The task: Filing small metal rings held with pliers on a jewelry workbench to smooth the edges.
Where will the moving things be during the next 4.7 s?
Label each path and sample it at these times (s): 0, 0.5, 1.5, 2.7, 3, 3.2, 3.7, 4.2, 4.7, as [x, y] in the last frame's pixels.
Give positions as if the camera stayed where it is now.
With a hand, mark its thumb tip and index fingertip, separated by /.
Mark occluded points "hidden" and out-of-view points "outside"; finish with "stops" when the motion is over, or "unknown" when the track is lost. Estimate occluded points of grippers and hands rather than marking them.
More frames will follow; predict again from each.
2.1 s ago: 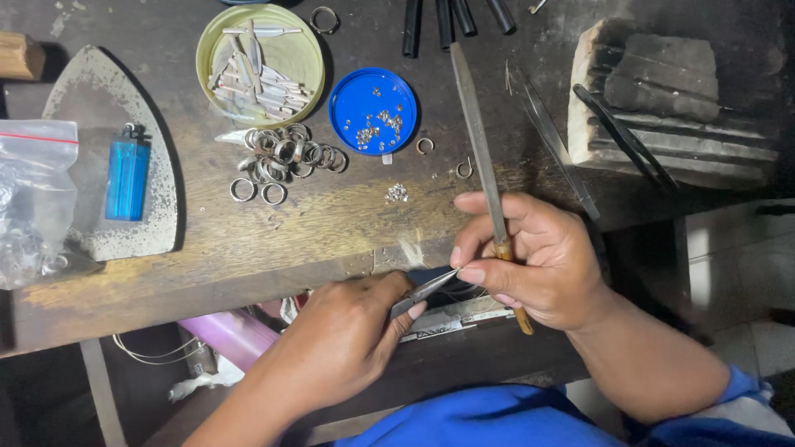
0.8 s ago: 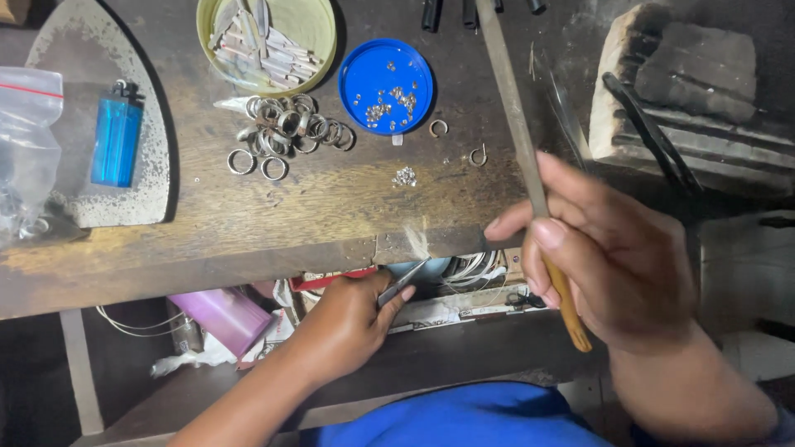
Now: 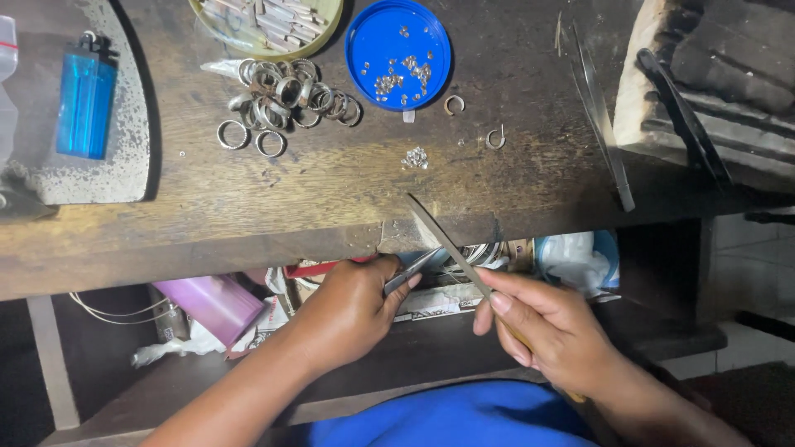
metal file with yellow-brown handle: [489, 294] [491, 294] [498, 301] [450, 253] [449, 249] [446, 250] [456, 251] [451, 249] [483, 229]
steel needle-nose pliers: [401, 278] [401, 277] [404, 277] [412, 308] [411, 310] [411, 309] [412, 309] [411, 309] [394, 276]
left hand: [415, 281]/[394, 293] [415, 278]/[396, 291] [408, 284]/[390, 293] [425, 322]/[399, 319] [422, 323]/[397, 319] [418, 322]/[396, 319] [423, 325]/[403, 319] [423, 325]/[404, 316] [408, 283]/[385, 295]
right hand: [503, 304]/[476, 269] [509, 308]/[485, 270] [518, 317]/[494, 279] [462, 301]/[473, 251] [460, 305]/[473, 248] [459, 307]/[470, 248] [463, 307]/[478, 248] [460, 304]/[474, 246] [496, 283]/[496, 226]

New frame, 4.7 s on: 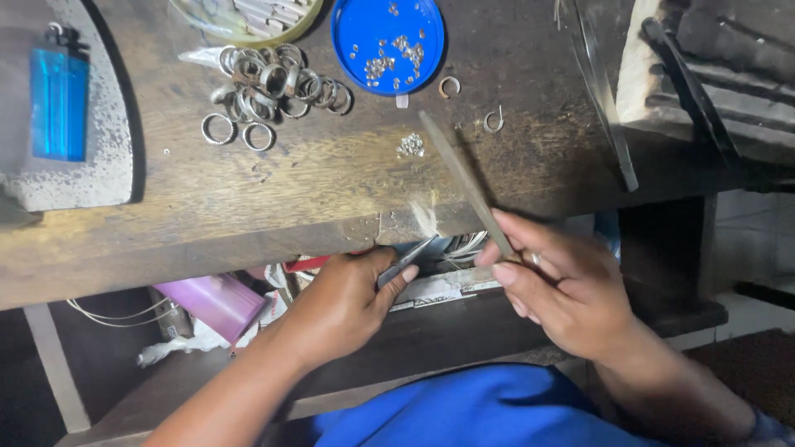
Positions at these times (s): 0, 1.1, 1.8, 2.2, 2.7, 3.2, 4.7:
metal file with yellow-brown handle: [487, 217] [478, 271] [501, 301] [507, 278] [493, 284] [499, 293] [482, 228]
left hand: [412, 274]/[388, 287] [419, 276]/[401, 291] [420, 276]/[400, 294] [420, 276]/[399, 296] [421, 276]/[404, 295] [420, 277]/[400, 298] [419, 287]/[397, 302]
right hand: [502, 271]/[501, 214] [495, 286]/[470, 250] [515, 315]/[492, 278] [525, 298]/[507, 261] [511, 300]/[487, 264] [514, 310]/[492, 273] [512, 266]/[491, 228]

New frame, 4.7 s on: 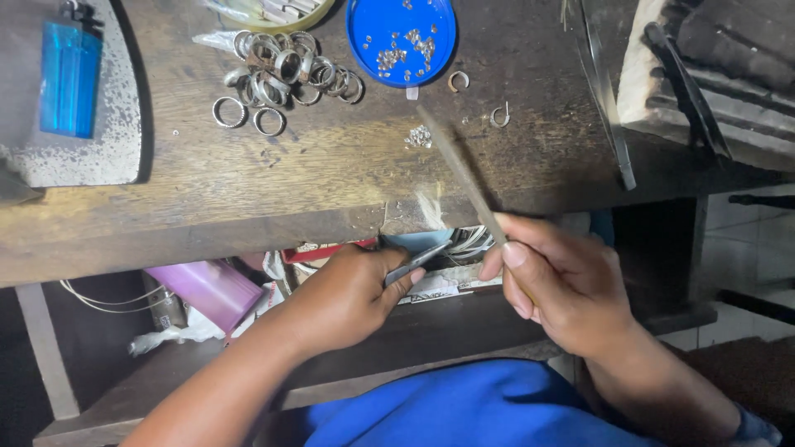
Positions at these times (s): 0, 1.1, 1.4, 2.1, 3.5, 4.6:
metal file with yellow-brown handle: [486, 216] [464, 230] [466, 228] [474, 209] [490, 282] [477, 264]
steel needle-nose pliers: [405, 267] [418, 293] [419, 293] [408, 270] [402, 259] [401, 259]
left hand: [420, 276]/[397, 291] [431, 309]/[407, 310] [432, 308]/[403, 309] [421, 281]/[396, 293] [415, 263]/[399, 276] [403, 268]/[391, 277]
right hand: [514, 253]/[494, 217] [470, 283]/[482, 231] [469, 281]/[480, 228] [479, 269]/[489, 210] [503, 299]/[485, 262] [490, 279]/[470, 243]

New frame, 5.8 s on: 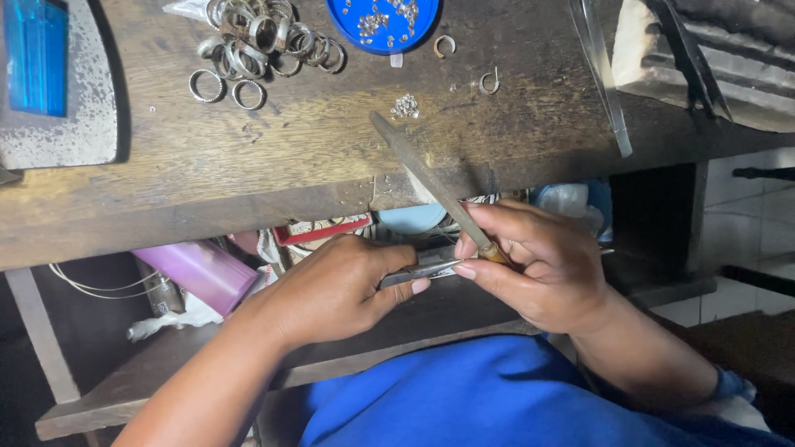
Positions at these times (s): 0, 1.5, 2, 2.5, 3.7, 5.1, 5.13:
metal file with yellow-brown handle: [456, 211] [484, 248] [489, 253] [500, 248] [457, 197] [497, 249] [499, 254]
steel needle-nose pliers: [411, 274] [396, 236] [396, 236] [396, 236] [405, 258] [394, 236] [394, 236]
left hand: [425, 289]/[400, 284] [413, 239]/[388, 259] [415, 240]/[394, 260] [414, 239]/[390, 263] [416, 270]/[396, 275] [410, 242]/[386, 260] [410, 242]/[386, 260]
right hand: [461, 269]/[473, 208] [502, 266]/[482, 228] [507, 269]/[487, 231] [516, 264]/[498, 228] [464, 251]/[468, 197] [511, 263]/[490, 224] [514, 270]/[490, 233]

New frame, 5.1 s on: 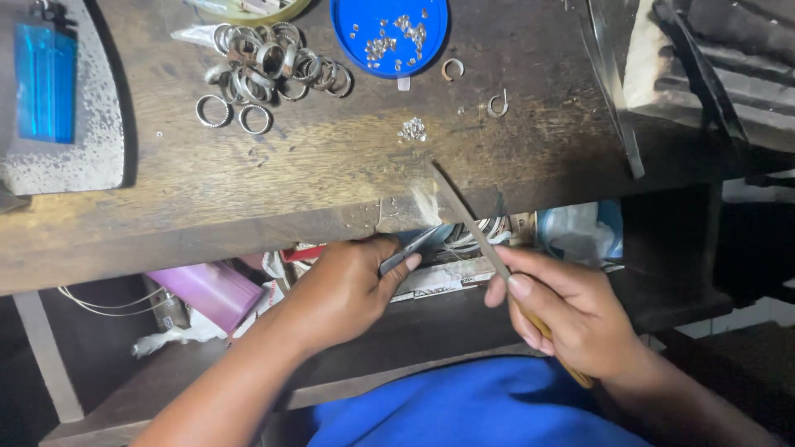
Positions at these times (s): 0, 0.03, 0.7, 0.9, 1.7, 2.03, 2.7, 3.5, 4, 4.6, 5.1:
metal file with yellow-brown handle: [503, 272] [505, 276] [509, 286] [484, 258] [469, 224] [456, 230] [453, 225] [454, 224] [453, 224] [500, 247] [492, 265]
steel needle-nose pliers: [399, 256] [399, 255] [400, 255] [400, 255] [408, 279] [411, 286] [413, 287] [411, 288] [411, 288] [395, 255] [398, 255]
left hand: [414, 262]/[390, 280] [414, 262]/[390, 280] [414, 261]/[393, 276] [415, 260]/[392, 278] [413, 289]/[400, 292] [422, 298]/[392, 301] [426, 301]/[399, 301] [423, 301]/[401, 301] [423, 302]/[400, 300] [411, 261]/[385, 278] [413, 260]/[388, 277]
right hand: [517, 287]/[495, 246] [520, 293]/[496, 254] [528, 299]/[502, 267] [500, 270]/[473, 239] [473, 277]/[469, 223] [463, 274]/[473, 228] [462, 280]/[472, 225] [466, 279]/[477, 227] [464, 278]/[477, 225] [517, 273]/[499, 232] [507, 275]/[480, 238]

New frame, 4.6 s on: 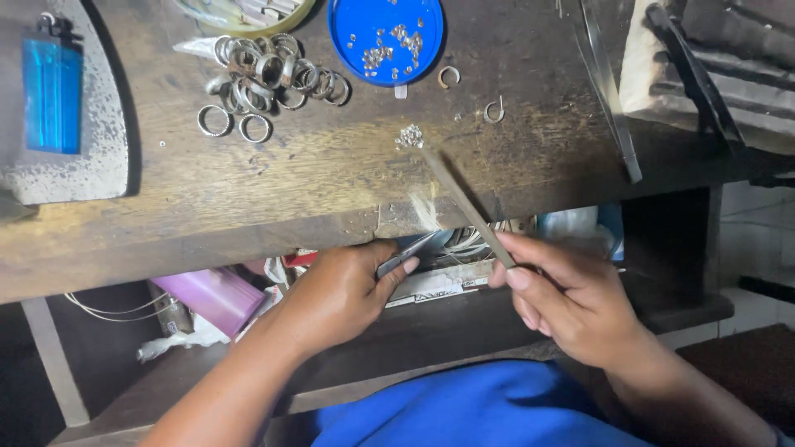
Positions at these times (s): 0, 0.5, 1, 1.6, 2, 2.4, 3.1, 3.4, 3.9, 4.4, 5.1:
metal file with yellow-brown handle: [499, 251] [492, 268] [487, 236] [447, 235] [448, 231] [445, 230] [502, 272] [498, 287] [489, 275] [484, 264] [498, 281]
steel needle-nose pliers: [396, 260] [399, 259] [396, 262] [414, 294] [413, 294] [413, 292] [396, 262] [399, 263] stops
left hand: [412, 265]/[386, 282] [414, 264]/[389, 281] [414, 269]/[386, 286] [425, 307]/[401, 314] [427, 311]/[404, 310] [426, 305]/[404, 306] [411, 265]/[385, 283] [414, 266]/[392, 282] stops
right hand: [517, 276]/[499, 236] [508, 279]/[480, 242] [510, 253]/[484, 218] [466, 287]/[471, 234] [466, 289]/[475, 229] [465, 284]/[471, 226] [519, 287]/[494, 249] [515, 299]/[487, 263] [505, 291]/[480, 254] [501, 280]/[477, 247] [517, 296]/[493, 259]

